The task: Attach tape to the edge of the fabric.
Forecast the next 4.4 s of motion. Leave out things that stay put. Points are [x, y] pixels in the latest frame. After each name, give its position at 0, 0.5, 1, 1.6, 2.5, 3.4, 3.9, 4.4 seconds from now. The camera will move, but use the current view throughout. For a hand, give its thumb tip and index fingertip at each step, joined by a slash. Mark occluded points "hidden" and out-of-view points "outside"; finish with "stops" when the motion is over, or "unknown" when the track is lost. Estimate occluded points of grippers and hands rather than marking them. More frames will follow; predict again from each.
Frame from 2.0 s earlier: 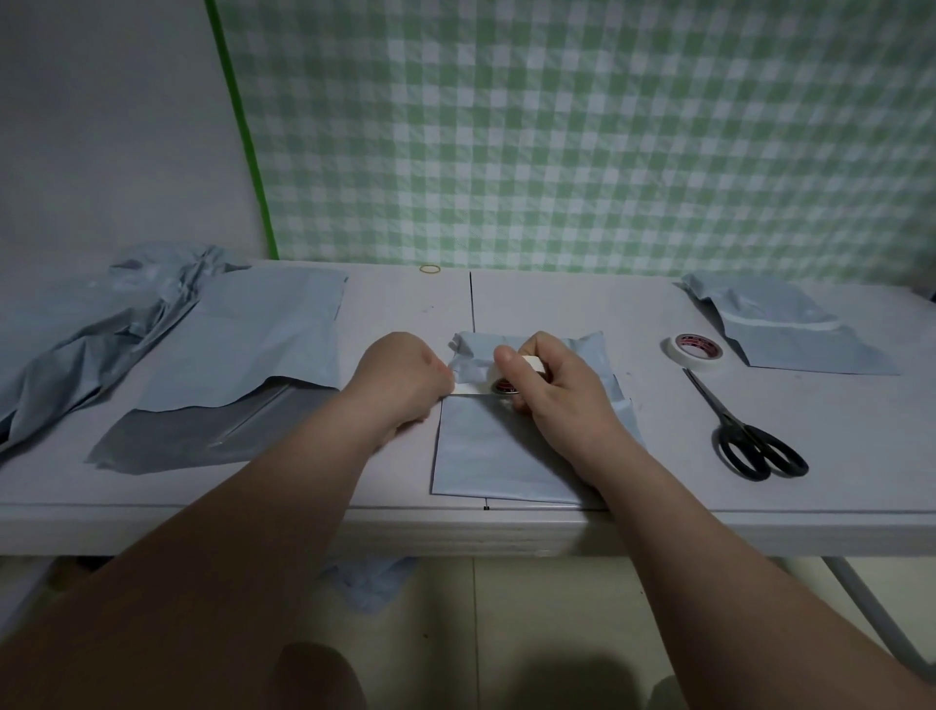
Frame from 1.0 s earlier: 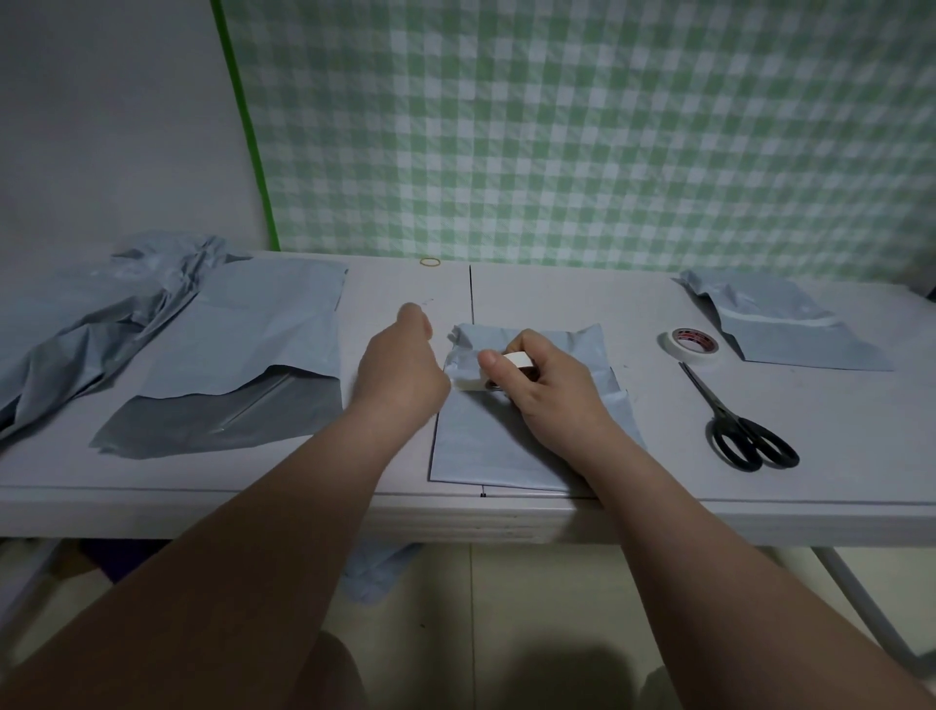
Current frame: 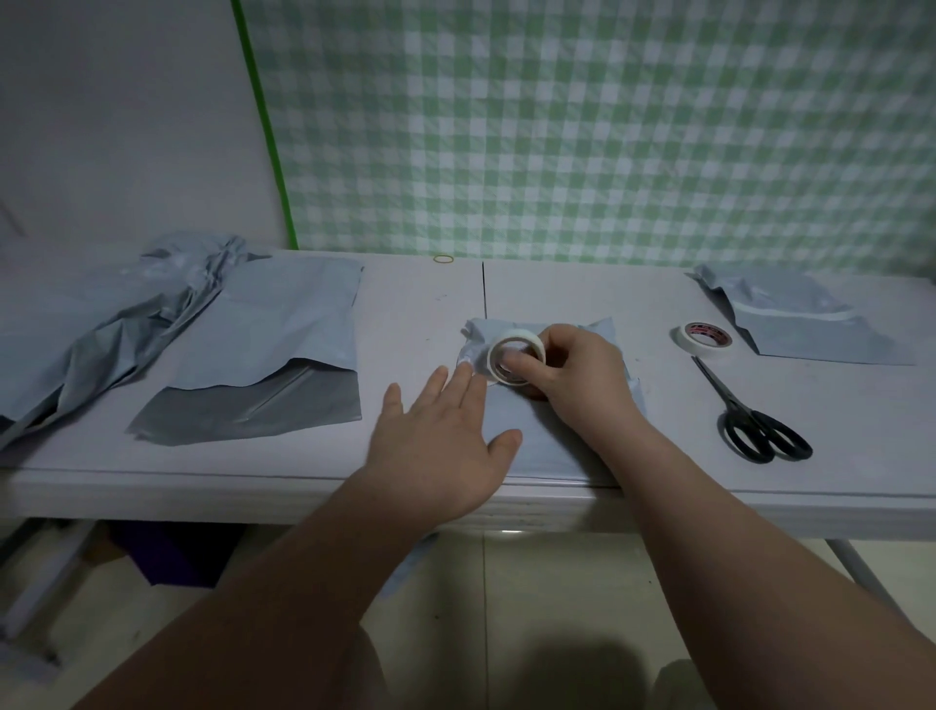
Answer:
white tape roll with red core: [516, 357] [519, 360] [527, 361] [533, 371] [536, 361] stops
left hand: [511, 421]/[480, 361] [512, 420]/[481, 362] [513, 420]/[478, 364] [515, 419]/[481, 364] [546, 417]/[505, 362] [547, 418]/[504, 360] [545, 418]/[500, 361] [557, 425]/[509, 365]
right hand: [508, 351]/[530, 367] [511, 357]/[518, 355] [512, 327]/[526, 359] [503, 341]/[521, 362] [573, 345]/[560, 358] [576, 374]/[574, 366] [571, 370]/[577, 362] [546, 357]/[540, 364]

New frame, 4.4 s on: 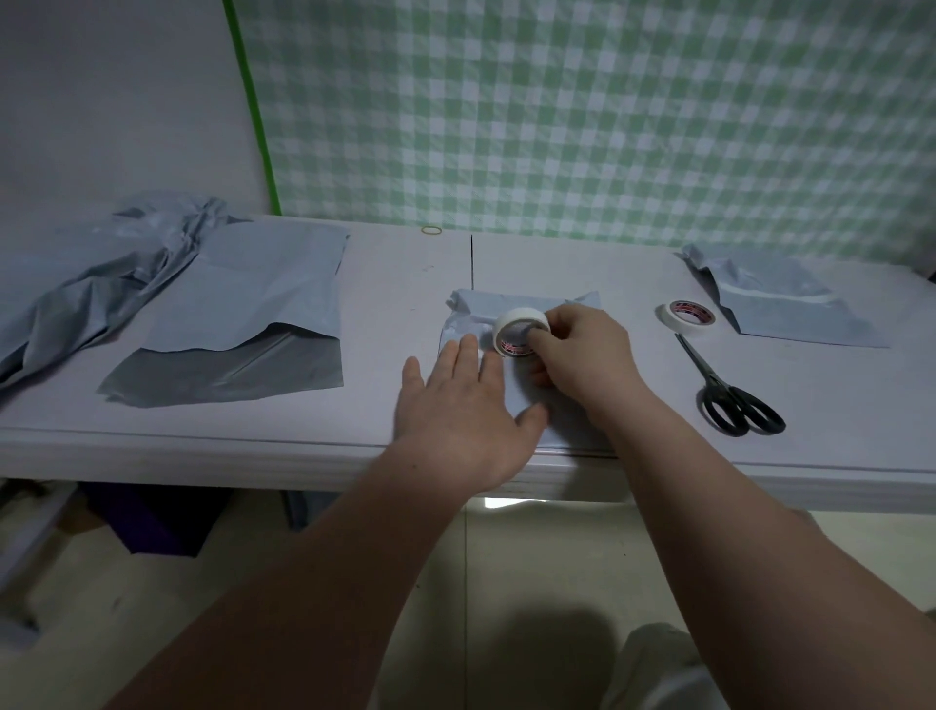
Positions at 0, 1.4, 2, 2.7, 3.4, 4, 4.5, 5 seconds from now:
white tape roll with red core: [519, 332] [532, 338] [548, 335] [568, 333] [571, 340] stops
left hand: [539, 396]/[493, 337] [550, 387]/[510, 335] [561, 384]/[520, 330] [565, 391]/[516, 335] [584, 391]/[548, 343] [584, 391]/[551, 337] [530, 378]/[501, 338] [586, 390]/[555, 330]
right hand: [531, 329]/[525, 336] [548, 343]/[517, 305] [562, 346]/[549, 328] [587, 331]/[563, 324] [602, 337]/[564, 293] [592, 346]/[578, 319] stops

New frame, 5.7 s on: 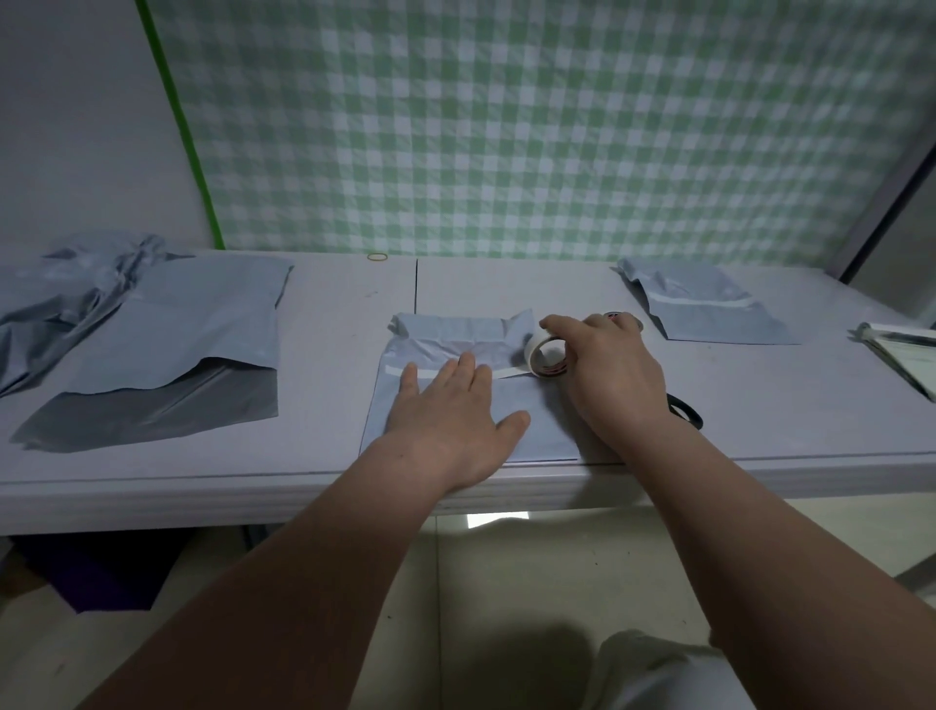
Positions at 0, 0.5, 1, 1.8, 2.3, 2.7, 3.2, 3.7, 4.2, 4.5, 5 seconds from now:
white tape roll with red core: [548, 353] [543, 356] [542, 355] [566, 357] [563, 357] [564, 357] [581, 356] [571, 354] stops
left hand: [522, 405]/[486, 353] [551, 414]/[513, 363] [556, 404]/[519, 362] [555, 409]/[518, 360] [576, 406]/[538, 362] [578, 409]/[541, 362] [585, 413]/[543, 363] [566, 412]/[548, 362] [537, 394]/[515, 359] [487, 392]/[461, 368] [435, 397]/[400, 360]
right hand: [585, 346]/[547, 317] [575, 349]/[545, 308] [566, 353]/[548, 318] [603, 348]/[566, 309] [595, 351]/[565, 307] [597, 347]/[564, 303] [615, 348]/[583, 311] [591, 353]/[574, 301] [554, 377]/[537, 375] stops

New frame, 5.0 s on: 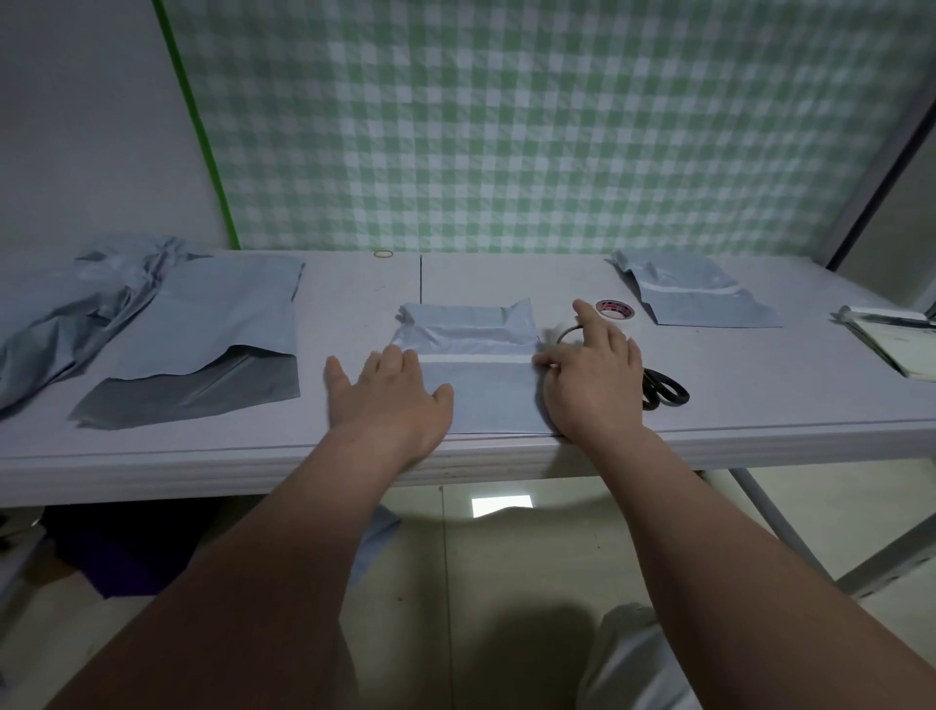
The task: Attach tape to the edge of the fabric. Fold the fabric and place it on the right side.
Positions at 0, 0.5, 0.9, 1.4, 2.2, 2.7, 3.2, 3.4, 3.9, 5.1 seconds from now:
white tape roll with red core: [567, 338] [575, 340] [543, 325] [519, 332] [519, 331] [516, 331] [515, 331] [515, 331] [513, 331] [361, 327]
black-handled scissors: [652, 382] [652, 382] [652, 382] [660, 361] [611, 364] [590, 360] [583, 363] [580, 364] [577, 366] [628, 378]
left hand: [441, 378]/[408, 347] [509, 357]/[500, 317] [534, 329]/[528, 328] [497, 346]/[506, 341] [498, 332]/[508, 338] [500, 328]/[510, 335] [499, 327]/[511, 337] [497, 330]/[510, 341] [496, 328]/[509, 340] [364, 333]/[368, 318]
right hand: [552, 358]/[532, 360] [613, 339]/[597, 323] [613, 314]/[609, 307] [647, 377]/[651, 361] [576, 347]/[585, 384] [562, 339]/[568, 367] [560, 341]/[569, 367] [560, 341]/[566, 367] [559, 346]/[571, 368] [511, 350]/[508, 360]

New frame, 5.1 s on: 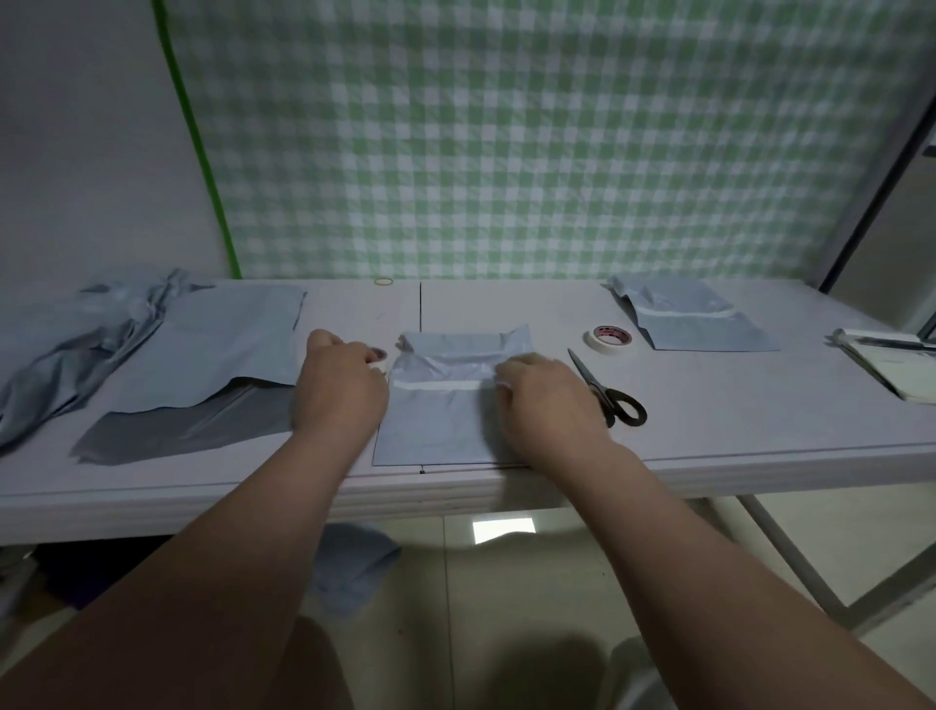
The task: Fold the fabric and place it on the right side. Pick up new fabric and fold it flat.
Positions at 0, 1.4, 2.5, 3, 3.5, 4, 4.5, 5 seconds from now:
white tape roll with red core: [363, 357] [348, 370] stops
small folded light blue fabric: [461, 397] [474, 389] [711, 327] [714, 343] [737, 340] [731, 333] stops
light blue fabric with dark gray flap: [212, 370] [212, 370] [212, 370] [212, 370] [212, 370] [212, 370] [212, 370] [232, 353]
left hand: [365, 363]/[370, 347] [431, 382]/[436, 349] [689, 329]/[680, 292] [666, 320]/[659, 318] [676, 319]/[667, 322] [583, 309]/[600, 289] [361, 350]/[376, 345] [248, 354]/[245, 327]
right hand: [512, 379]/[508, 389] [507, 356]/[513, 358] [759, 305]/[727, 291] [686, 306]/[686, 306] [669, 318]/[686, 290] [608, 317]/[592, 318] [417, 365]/[406, 363] [361, 372]/[346, 366]

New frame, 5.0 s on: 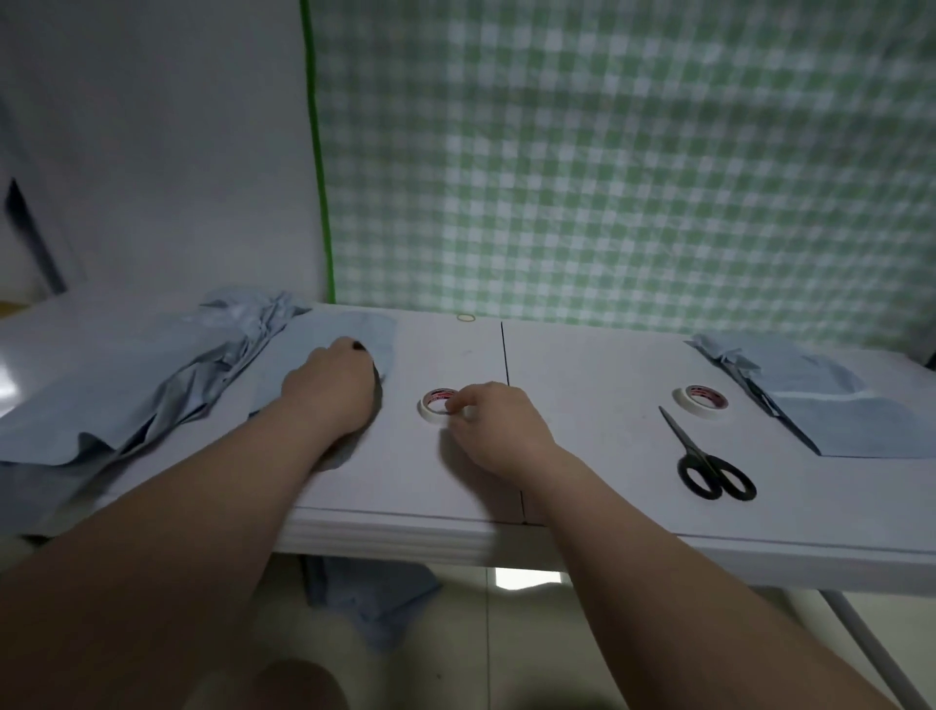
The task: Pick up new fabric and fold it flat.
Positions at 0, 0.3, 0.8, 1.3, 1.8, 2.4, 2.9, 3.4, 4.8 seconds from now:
light blue fabric with dark gray flap: [322, 373] [394, 320] [546, 263] [580, 356] [561, 444] [582, 487] [599, 478] [584, 469] [565, 482]
left hand: [354, 382]/[350, 355] [381, 281]/[392, 275] [530, 227]/[543, 225] [637, 300]/[648, 313] [615, 422]/[666, 428] [544, 389]/[565, 398] [564, 384]/[562, 375] [533, 444]/[530, 407] [588, 453]/[585, 406]
right hand: [461, 411]/[444, 402] [461, 376]/[456, 357] [558, 342]/[555, 317] [710, 282]/[673, 316] [656, 393]/[647, 338] [630, 407]/[620, 388] [575, 408]/[577, 390] [587, 441]/[586, 417] [595, 430]/[599, 401]

